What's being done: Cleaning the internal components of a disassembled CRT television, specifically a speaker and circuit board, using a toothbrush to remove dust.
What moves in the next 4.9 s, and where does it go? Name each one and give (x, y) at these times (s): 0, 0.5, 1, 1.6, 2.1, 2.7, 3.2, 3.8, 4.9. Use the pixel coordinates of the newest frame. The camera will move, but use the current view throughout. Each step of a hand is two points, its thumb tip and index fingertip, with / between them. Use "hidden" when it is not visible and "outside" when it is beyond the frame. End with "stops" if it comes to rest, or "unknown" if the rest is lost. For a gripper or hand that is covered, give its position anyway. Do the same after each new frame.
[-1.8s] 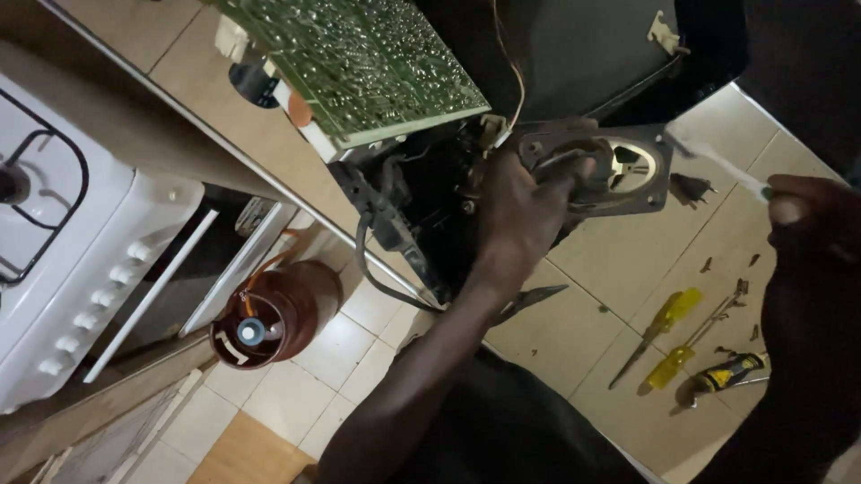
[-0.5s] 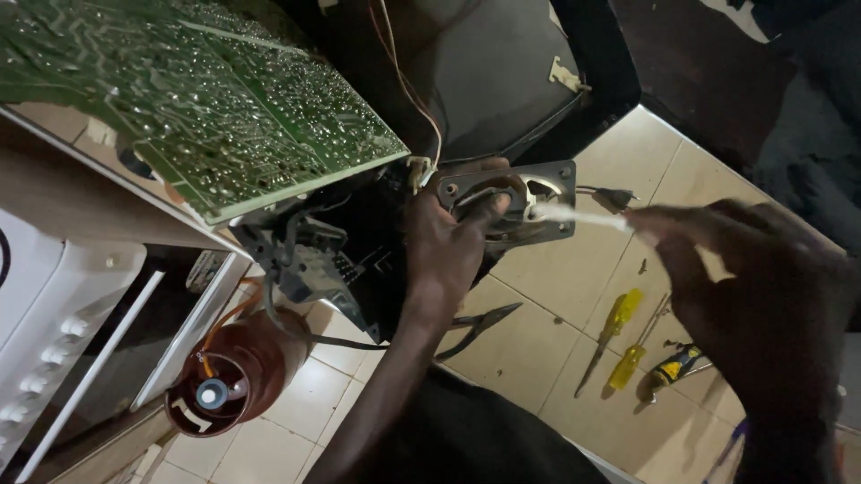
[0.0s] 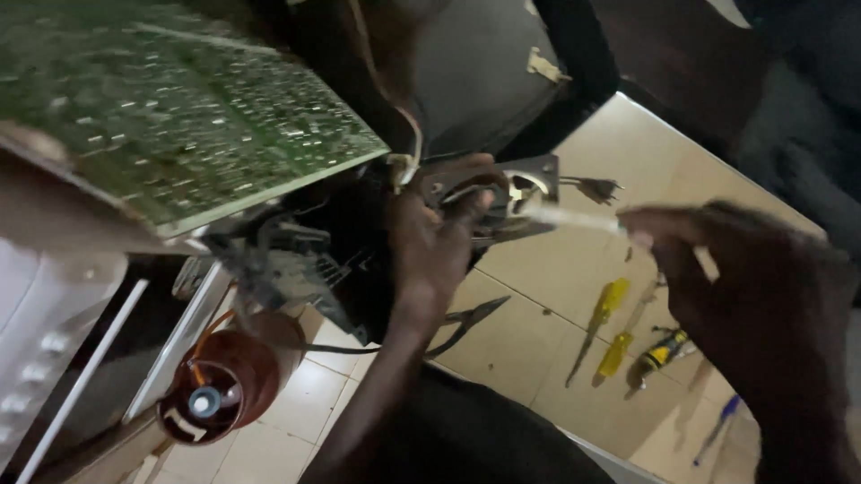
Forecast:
white and green toothbrush: (612, 226) (587, 254) (603, 237) (606, 255) (590, 222) (583, 233) (603, 258) (619, 273) (549, 339)
oval speaker with rectangular frame: (491, 200) (501, 210) (499, 207) (509, 212) (505, 211) (502, 210) (508, 212) (504, 210) (489, 204)
left hand: (494, 201)/(490, 163) (499, 204)/(499, 171) (503, 205)/(502, 172) (502, 212)/(508, 178) (500, 214)/(506, 174) (502, 214)/(502, 172) (501, 216)/(506, 176) (500, 208)/(501, 174) (486, 202)/(472, 163)
right hand: (662, 218)/(631, 219) (640, 240)/(611, 235) (636, 242)/(610, 239) (638, 245)/(601, 246) (618, 217)/(597, 211) (612, 222)/(584, 215) (628, 271)/(605, 259) (642, 300)/(623, 277) (605, 323)/(582, 306)

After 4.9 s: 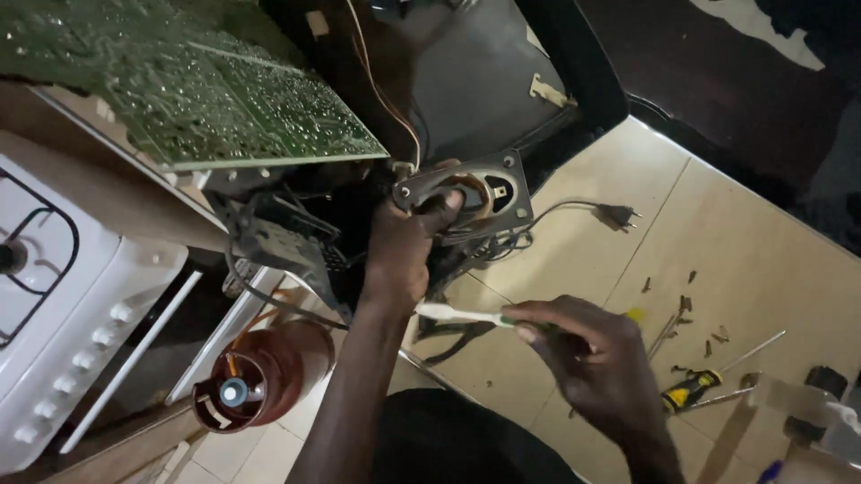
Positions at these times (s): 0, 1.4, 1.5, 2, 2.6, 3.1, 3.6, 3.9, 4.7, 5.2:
white and green toothbrush: (498, 319) (588, 217) (599, 216) (549, 206) (587, 199) (628, 194) (533, 287) (505, 292) stops
left hand: (461, 196)/(452, 162) (398, 163)/(453, 155) (395, 164)/(451, 155) (393, 163)/(437, 155) (382, 165)/(433, 150) (390, 167)/(432, 159) (359, 162)/(425, 155) (366, 175)/(396, 169) (413, 174)/(424, 166) (434, 188)/(433, 180)
right hand: (551, 308)/(536, 293) (604, 233)/(613, 227) (603, 231)/(609, 226) (570, 214)/(579, 204) (594, 212)/(595, 205) (644, 226)/(649, 214) (537, 315)/(545, 311) (565, 240)/(566, 237) (457, 194)/(452, 174) (465, 191)/(467, 193)

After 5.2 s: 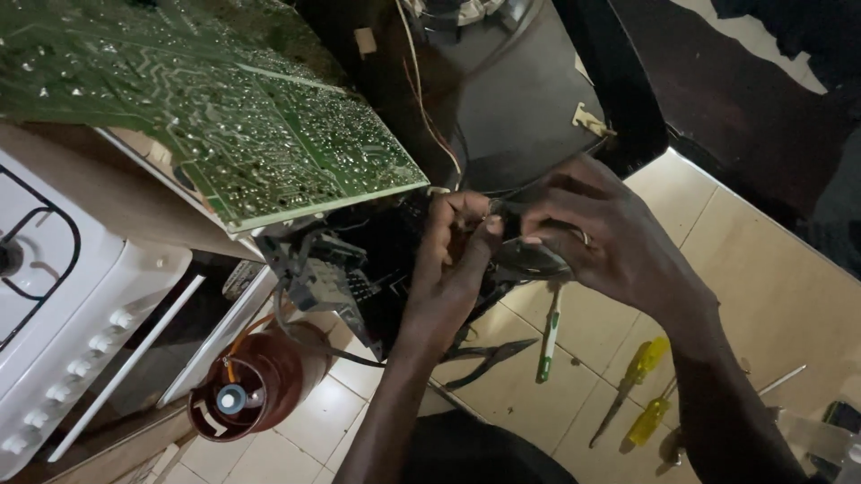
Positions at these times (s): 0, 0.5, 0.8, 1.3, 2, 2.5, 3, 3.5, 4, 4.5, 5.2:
white and green toothbrush: (550, 332) (550, 332) (550, 332) (550, 332) (550, 332) (550, 332) (550, 332) (550, 332) (556, 328) (651, 347) (634, 304)
left hand: (493, 227)/(488, 217) (512, 251)/(501, 227) (518, 255)/(505, 222) (518, 260)/(503, 223) (521, 265)/(505, 226) (521, 263)/(499, 222) (524, 262)/(503, 220) (535, 271)/(506, 218) (536, 264)/(462, 197) (525, 263)/(493, 221) (524, 280)/(494, 215)
right hand: (528, 234)/(526, 234) (545, 244)/(536, 236) (543, 259)/(530, 246) (549, 235)/(542, 242) (539, 257)/(544, 257) (551, 245)/(549, 258) (541, 245)/(550, 253) (605, 282)/(613, 293) (549, 352)/(566, 357) (656, 374)/(652, 375) (657, 314)/(640, 307)

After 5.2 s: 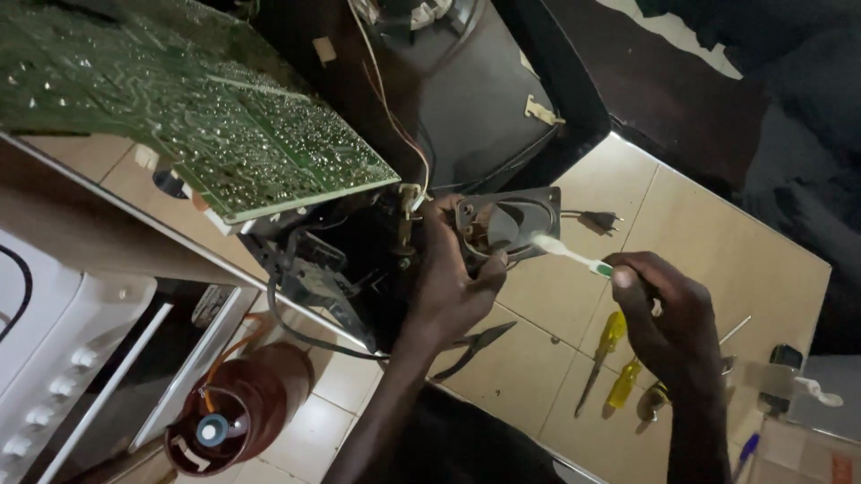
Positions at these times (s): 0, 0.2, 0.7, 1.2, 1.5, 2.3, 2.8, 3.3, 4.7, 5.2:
white and green toothbrush: (599, 268) (557, 257) (618, 231) (565, 276) (574, 278) (544, 289) (532, 269) (542, 259) (526, 216) (477, 176)
oval speaker with rectangular frame: (506, 226) (508, 225) (506, 225) (512, 220) (509, 227) (508, 227) (507, 218) (502, 208) (503, 211) (503, 215)
left hand: (499, 257)/(465, 201) (500, 258)/(451, 194) (498, 264)/(443, 202) (502, 264)/(474, 189) (491, 274)/(474, 201) (489, 271)/(474, 200) (499, 261)/(461, 198) (507, 254)/(455, 214) stops
right hand: (620, 274)/(605, 271) (595, 253)/(586, 249) (631, 239)/(623, 237) (589, 297)/(577, 275) (598, 302)/(583, 272) (552, 307)/(543, 283) (539, 292)/(531, 264) (555, 276)/(561, 270) (551, 233)/(541, 221) (479, 188)/(480, 188)

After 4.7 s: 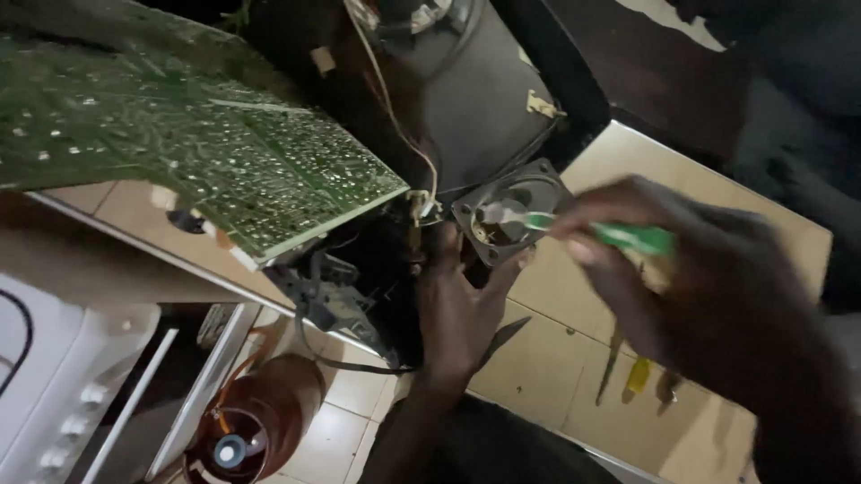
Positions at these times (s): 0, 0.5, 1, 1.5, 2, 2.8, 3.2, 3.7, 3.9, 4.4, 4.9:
white and green toothbrush: (554, 223) (507, 183) (518, 182) (564, 161) (594, 138) (562, 254) (543, 253) (531, 275) (557, 263) (555, 282) (551, 201)
oval speaker with rectangular frame: (513, 211) (513, 215) (511, 209) (516, 211) (518, 214) (511, 212) (514, 210) (513, 217) (512, 223) (515, 225) (506, 235)
left hand: (522, 255)/(452, 216) (518, 251)/(455, 218) (520, 244)/(458, 209) (520, 249)/(464, 216) (518, 254)/(470, 211) (504, 246)/(463, 215) (504, 254)/(463, 209) (495, 262)/(454, 204) (500, 261)/(464, 207) (504, 273)/(472, 209) (507, 272)/(483, 202)
right hand: (578, 237)/(565, 224) (498, 195)/(496, 194) (503, 169)/(534, 175) (560, 157)/(573, 165) (601, 124)/(589, 134) (585, 286)/(558, 273) (588, 286)/(550, 282) (568, 306)/(540, 277) (583, 302)/(548, 284) (574, 297)/(553, 287) (546, 206)/(528, 204)

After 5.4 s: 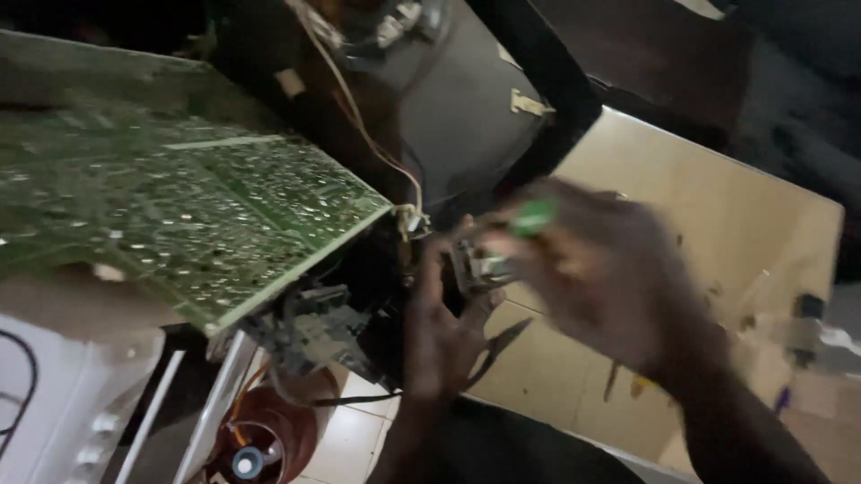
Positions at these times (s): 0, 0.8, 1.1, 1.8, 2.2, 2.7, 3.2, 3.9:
white and green toothbrush: (509, 234) (597, 274) (536, 338) (576, 333) (597, 280) (513, 358) (606, 276) (570, 282)
oval speaker with rectangular frame: (492, 255) (502, 229) (503, 229) (502, 227) (503, 231) stops
left hand: (497, 294)/(472, 223) (506, 282)/(464, 233) (508, 292)/(462, 250) (518, 289)/(443, 227) (515, 289)/(449, 231) (509, 294)/(448, 238) stops
right hand: (522, 220)/(512, 221) (640, 288)/(609, 267) (566, 373)/(556, 362) (648, 367)/(620, 371) (622, 317)/(613, 308) (553, 344)/(533, 332) (597, 307)/(585, 295) (596, 285)/(573, 272)

